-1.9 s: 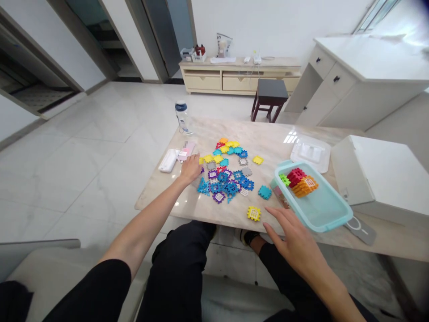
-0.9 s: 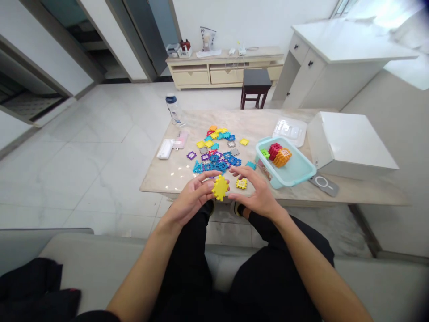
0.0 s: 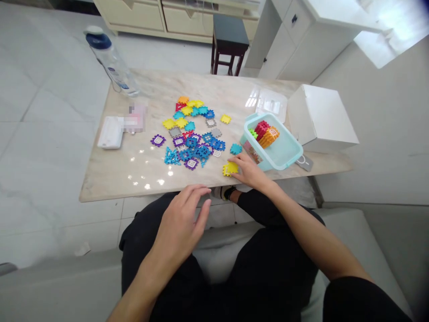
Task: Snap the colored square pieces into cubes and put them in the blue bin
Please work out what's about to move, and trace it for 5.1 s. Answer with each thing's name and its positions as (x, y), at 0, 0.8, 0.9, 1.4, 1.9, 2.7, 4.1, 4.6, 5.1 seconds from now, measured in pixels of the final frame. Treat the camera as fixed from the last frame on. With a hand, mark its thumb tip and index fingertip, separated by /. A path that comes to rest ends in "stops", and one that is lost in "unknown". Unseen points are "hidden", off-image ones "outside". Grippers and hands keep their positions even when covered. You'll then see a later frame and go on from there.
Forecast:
stack of yellow square pieces: (229, 170) (229, 172) (228, 172) (228, 170) (222, 189) (230, 202) (231, 168) stops
left hand: (210, 201)/(213, 193) (208, 212)/(214, 203) (208, 212)/(213, 203) (212, 208)/(216, 202) (217, 190)/(222, 189) (240, 205)/(238, 192) (191, 192)/(193, 182) (189, 194)/(193, 183) (195, 193)/(196, 183)
right hand: (231, 173)/(226, 162) (229, 177)/(225, 167) (229, 177)/(226, 167) (227, 175)/(226, 167) (223, 203)/(218, 177) (227, 213)/(220, 191) (230, 173)/(233, 166) (228, 175)/(232, 166) (234, 181)/(236, 165)

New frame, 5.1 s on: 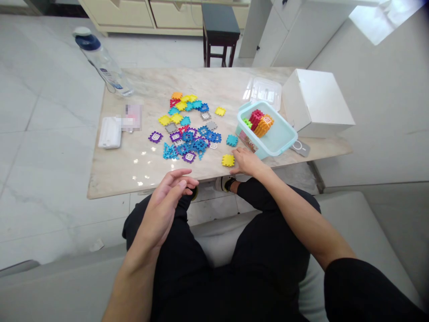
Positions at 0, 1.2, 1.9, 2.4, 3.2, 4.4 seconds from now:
left hand: (188, 179)/(191, 172) (200, 177)/(195, 169) (202, 179)/(196, 170) (192, 184)/(194, 176) (192, 184)/(196, 178) (188, 187)/(193, 181)
right hand: (232, 171)/(233, 156) (230, 168)/(233, 158) (229, 167)/(232, 157) (224, 165)/(227, 157) (235, 162)/(223, 156) (229, 162)/(225, 165)

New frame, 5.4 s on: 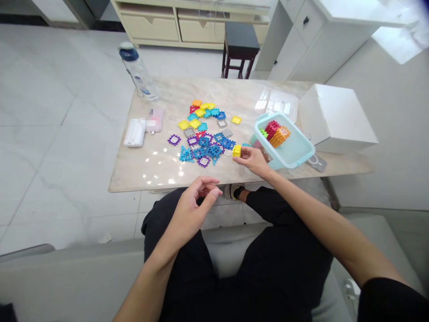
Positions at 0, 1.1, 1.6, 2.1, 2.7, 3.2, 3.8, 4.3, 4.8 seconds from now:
stack of yellow square pieces: (237, 152) (229, 192) (231, 195) (234, 197) (233, 201) (236, 202) (242, 165) stops
left hand: (218, 188)/(218, 183) (228, 199)/(229, 177) (235, 200)/(235, 181) (238, 203)/(238, 184) (235, 202)/(240, 187) (237, 203)/(246, 186) (223, 200)/(230, 176) (218, 203)/(228, 183) (221, 202)/(231, 186)
right hand: (232, 159)/(232, 153) (227, 200)/(217, 196) (230, 195)/(218, 196) (230, 199)/(218, 198) (229, 207)/(220, 202) (231, 210)/(222, 202) (241, 171)/(242, 163) (240, 173)/(242, 164) (239, 176)/(240, 163)

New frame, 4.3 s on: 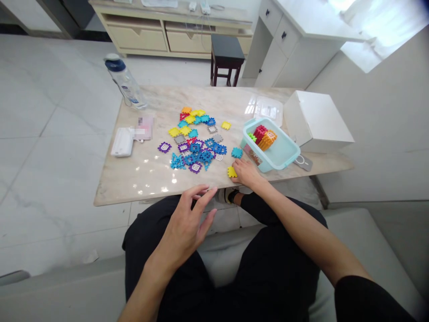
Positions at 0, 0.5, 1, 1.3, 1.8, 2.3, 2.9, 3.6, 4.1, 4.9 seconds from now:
left hand: (211, 209)/(219, 187) (213, 208)/(222, 190) (215, 207)/(224, 187) (215, 207)/(225, 185) (215, 207)/(224, 185) (215, 207)/(223, 185) (215, 209)/(224, 190) (179, 262)/(188, 250) (167, 266)/(146, 245) (182, 230)/(173, 210)
right hand: (233, 177)/(234, 168) (232, 180)/(232, 167) (235, 179)/(235, 168) (234, 178)/(236, 168) (235, 177)/(237, 168) (236, 178)/(237, 169) (236, 179)/(237, 170) (265, 194)/(265, 183) (237, 225)/(237, 209) (249, 216)/(249, 204)

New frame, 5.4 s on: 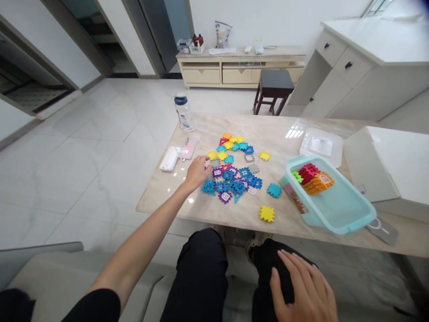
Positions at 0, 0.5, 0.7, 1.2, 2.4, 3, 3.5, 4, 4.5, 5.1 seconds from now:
yellow square piece: (222, 156) (221, 152) (224, 162) (263, 284) (270, 209) (269, 209) hidden hidden hidden hidden
left hand: (210, 165)/(211, 161) (228, 155)/(223, 150) (224, 162)/(226, 166) (256, 281)/(258, 262) (219, 256)/(220, 245) (217, 257)/(219, 245) (211, 253)/(214, 243) (219, 263)/(221, 250) stops
right hand: (277, 271)/(278, 251) (282, 266)/(281, 249) (289, 275)/(286, 258) (272, 312)/(285, 287) (271, 218)/(267, 206) (269, 218)/(266, 204) (272, 218)/(272, 202) (273, 220)/(273, 202) (266, 218)/(264, 201) (268, 217)/(265, 204)

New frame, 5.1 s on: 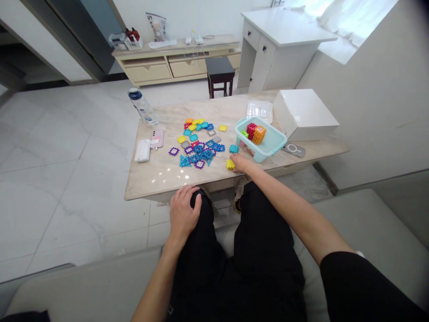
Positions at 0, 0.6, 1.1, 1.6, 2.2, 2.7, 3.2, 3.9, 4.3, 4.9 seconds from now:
stack of yellow square pieces: (230, 165) (231, 164) (231, 165) (230, 165) (231, 164) (230, 165) (223, 161) (214, 166) (214, 164) (216, 157)
left hand: (198, 195)/(200, 190) (197, 195)/(198, 190) (196, 195)/(197, 190) (196, 195)/(197, 190) (196, 195)/(198, 190) (197, 191)/(198, 187) (225, 155)/(218, 161) (221, 167)/(216, 168) (222, 167)/(216, 170) (216, 156)/(218, 157)
right hand: (234, 170)/(230, 163) (234, 171)/(233, 162) (234, 171)/(234, 163) (232, 172)/(234, 161) (235, 170)/(236, 162) (233, 171)/(236, 162) (225, 167)/(229, 161) (219, 171)/(209, 164) (217, 171)/(210, 161) (213, 164)/(210, 152)

